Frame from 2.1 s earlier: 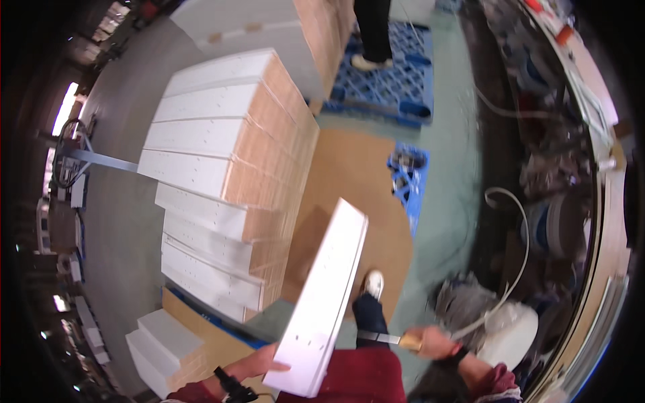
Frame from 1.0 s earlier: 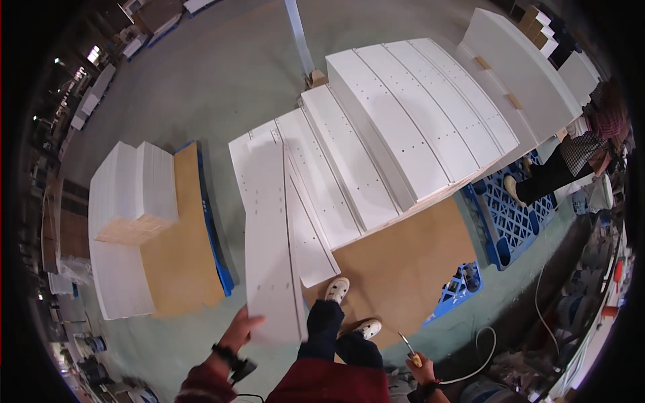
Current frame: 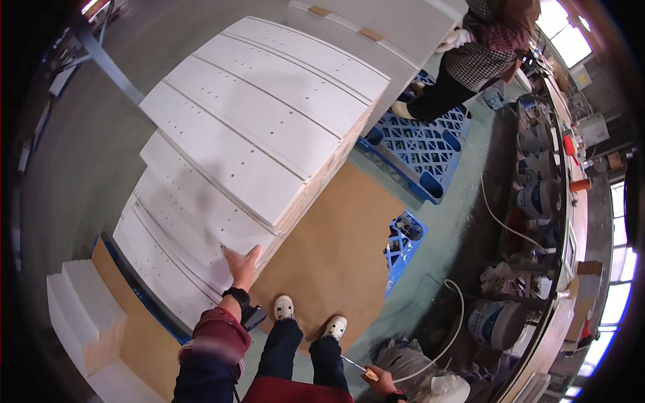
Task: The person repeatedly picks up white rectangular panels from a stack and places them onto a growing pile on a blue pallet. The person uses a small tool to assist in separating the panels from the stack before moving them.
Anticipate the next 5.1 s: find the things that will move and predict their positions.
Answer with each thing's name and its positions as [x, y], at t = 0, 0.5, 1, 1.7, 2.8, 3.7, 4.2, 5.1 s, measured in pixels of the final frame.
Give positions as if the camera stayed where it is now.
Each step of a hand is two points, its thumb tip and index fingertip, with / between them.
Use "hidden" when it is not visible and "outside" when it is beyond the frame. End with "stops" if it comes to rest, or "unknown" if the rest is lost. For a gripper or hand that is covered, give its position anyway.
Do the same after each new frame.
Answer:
white drilled panel: [202, 193] [207, 202] [204, 209] [194, 292] [382, 390] outside [153, 314] [173, 272]
yellow-handled knife: [362, 370] [355, 369] [362, 370] [359, 374] [422, 372] [392, 350] [398, 353] [364, 376]
left hand: [256, 247]/[232, 241] [245, 250]/[237, 255] [239, 252]/[235, 260] [199, 372]/[193, 347] outside outside [221, 342]/[224, 330] [270, 254]/[254, 254]
right hand: [362, 377]/[366, 370] [355, 377]/[359, 370] [363, 378]/[367, 371] [366, 375]/[365, 362] [418, 381]/[419, 376] [394, 363]/[393, 357] [398, 365]/[397, 360] [362, 383]/[366, 375]

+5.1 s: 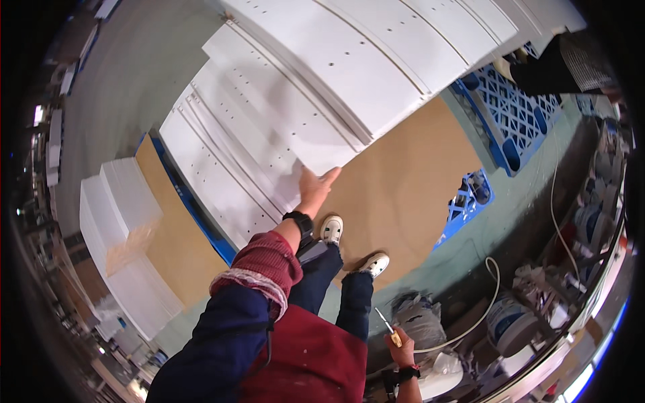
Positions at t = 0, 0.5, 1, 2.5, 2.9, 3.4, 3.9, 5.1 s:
white drilled panel: [280, 99] [265, 102] [255, 271] [346, 322] [269, 345] [225, 204] [223, 184] [223, 184]
yellow-handled knife: [390, 329] [389, 327] [385, 373] [426, 347] [425, 319] [434, 308] [408, 318] [396, 323]
left hand: [341, 170]/[321, 166] [285, 153]/[288, 144] [235, 369]/[235, 338] outside/[279, 379] outside/[245, 397] [254, 274]/[257, 255] [283, 227]/[278, 217] [317, 153]/[314, 151]
right hand: [386, 337]/[392, 329] [386, 336]/[391, 327] [398, 371]/[398, 356] [417, 352]/[420, 348] [421, 331]/[424, 327] [425, 322]/[427, 317] [401, 331]/[405, 325] [393, 333]/[399, 326]

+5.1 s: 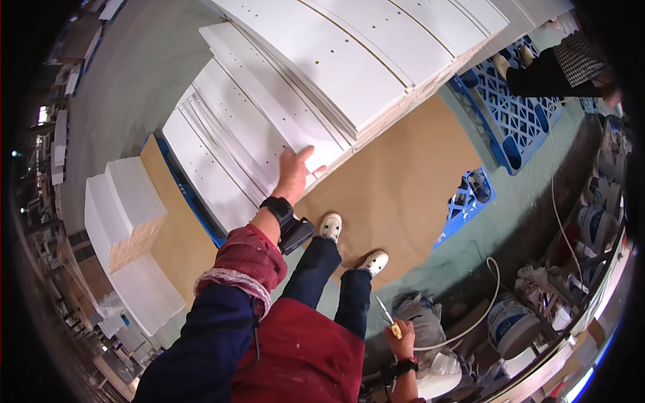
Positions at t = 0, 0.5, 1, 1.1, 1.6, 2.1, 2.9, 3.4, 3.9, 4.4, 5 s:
white drilled panel: [270, 96] [278, 267] [368, 337] [369, 336] [398, 325] [279, 365] [211, 204] [219, 183] stops
white drilled panel: hidden [274, 94] [274, 94] [274, 94] [274, 94] [274, 94] [274, 94] [274, 94] [274, 94] [269, 93] [198, 229]
yellow-handled knife: [391, 320] [380, 385] [463, 329] [403, 367] [438, 338] [416, 325] [435, 311] [403, 315] [389, 329] [392, 321] [459, 327]
left hand: [310, 148]/[307, 147] [259, 361]/[263, 338] [305, 397]/[310, 375] [307, 396]/[311, 374] [309, 390]/[321, 371] outside [246, 274]/[249, 259] [251, 250]/[237, 239] [311, 155]/[308, 157] [311, 138]/[310, 136] [213, 338]/[208, 299]
right hand: [387, 331]/[394, 324] [396, 377]/[402, 363] [455, 340]/[456, 332] [426, 363]/[424, 355] [430, 349]/[434, 344] [414, 336]/[417, 331] [426, 324]/[428, 320] [397, 325]/[402, 319] [385, 337]/[393, 329] [388, 329]/[395, 322] [436, 337]/[441, 330]

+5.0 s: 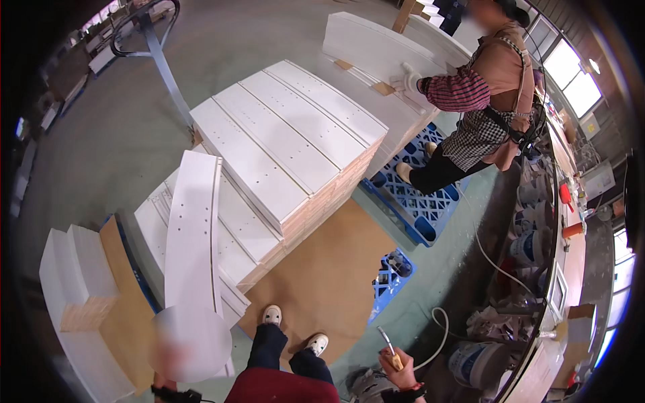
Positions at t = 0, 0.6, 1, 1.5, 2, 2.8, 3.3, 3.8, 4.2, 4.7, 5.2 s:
white drilled panel: [192, 264] [314, 360] [319, 346] [323, 352] [242, 323] [197, 273] [185, 257] stops
white drilled panel: [245, 220] [245, 220] [245, 220] [245, 220] [245, 220] [245, 220] [245, 220] [245, 220] [245, 220] [219, 205] [213, 357]
yellow-handled knife: [391, 351] [421, 347] outside [377, 391] [363, 372] [362, 369] [344, 384] [327, 387] [332, 387] [345, 375] [375, 334]
left hand: [187, 353]/[184, 327] outside/[262, 397] [292, 383]/[296, 375] [265, 390]/[275, 370] outside [216, 327]/[210, 319] [258, 256]/[255, 255] [258, 254]/[256, 256] [259, 252]/[255, 253] [235, 249]/[234, 243] outside/[204, 391]
right hand: [373, 364]/[375, 357] [410, 370]/[412, 367] outside [379, 400]/[384, 395] [368, 387]/[372, 386] [359, 381]/[364, 378] [342, 391]/[347, 386] [326, 393]/[332, 388] [331, 394]/[336, 385] [342, 381]/[348, 373] [362, 355]/[364, 346]

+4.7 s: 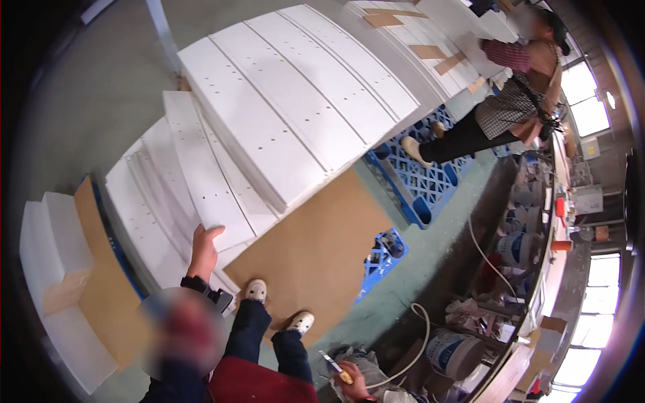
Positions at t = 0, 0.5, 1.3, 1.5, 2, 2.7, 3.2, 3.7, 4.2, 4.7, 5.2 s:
white drilled panel: [205, 176] [216, 376] [371, 354] [377, 350] [369, 384] [139, 274] [162, 254] [160, 242] stops
white drilled panel: hidden [219, 165] [219, 165] [219, 165] [219, 165] [219, 165] [219, 165] [219, 165] [219, 165] [204, 211] [279, 384]
yellow-handled knife: [339, 370] [381, 330] [402, 389] [408, 389] [415, 371] [377, 363] [380, 357] [352, 374] [332, 385] [380, 353] [359, 353]
left hand: [223, 229]/[222, 221] outside [351, 381]/[355, 371] [352, 376]/[356, 368] outside [179, 362]/[178, 339] [203, 316]/[207, 312] [249, 236]/[249, 235] [257, 227]/[253, 227] [208, 278]/[212, 256] outside
right hand: [336, 376]/[342, 367] [366, 360]/[368, 348] outside outside [405, 396]/[406, 393] [381, 378]/[378, 382] [368, 380]/[369, 374] [345, 385]/[352, 382] [331, 393]/[336, 390] [370, 372]/[372, 365] [380, 347]/[381, 336]

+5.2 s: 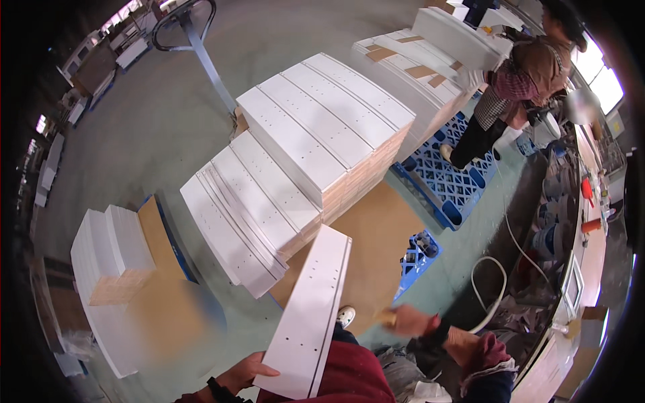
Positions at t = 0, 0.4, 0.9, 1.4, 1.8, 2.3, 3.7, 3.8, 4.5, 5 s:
white drilled panel: [308, 314] [348, 311] [362, 293] [330, 289] [298, 302] [281, 303] [196, 305] [196, 301] [226, 247] [232, 245]
yellow-handled knife: [384, 317] [418, 326] [350, 350] [365, 343] [366, 302] [371, 290] [417, 331] stops
left hand: [276, 371]/[286, 353] [317, 355]/[325, 343] [338, 317]/[351, 320] [295, 338]/[302, 331] [241, 386]/[259, 369] [241, 385]/[249, 366] [192, 395]/[183, 389] [193, 388]/[185, 378] [250, 299]/[254, 294] [248, 292]/[250, 296]
right hand: [397, 303]/[399, 295] [429, 338]/[430, 333] [397, 358]/[399, 353] [388, 351]/[392, 345] [381, 318]/[385, 311] [384, 303]/[392, 300] [370, 348]/[372, 346] [371, 347]/[373, 345] [333, 310]/[333, 310] [282, 297]/[282, 302]

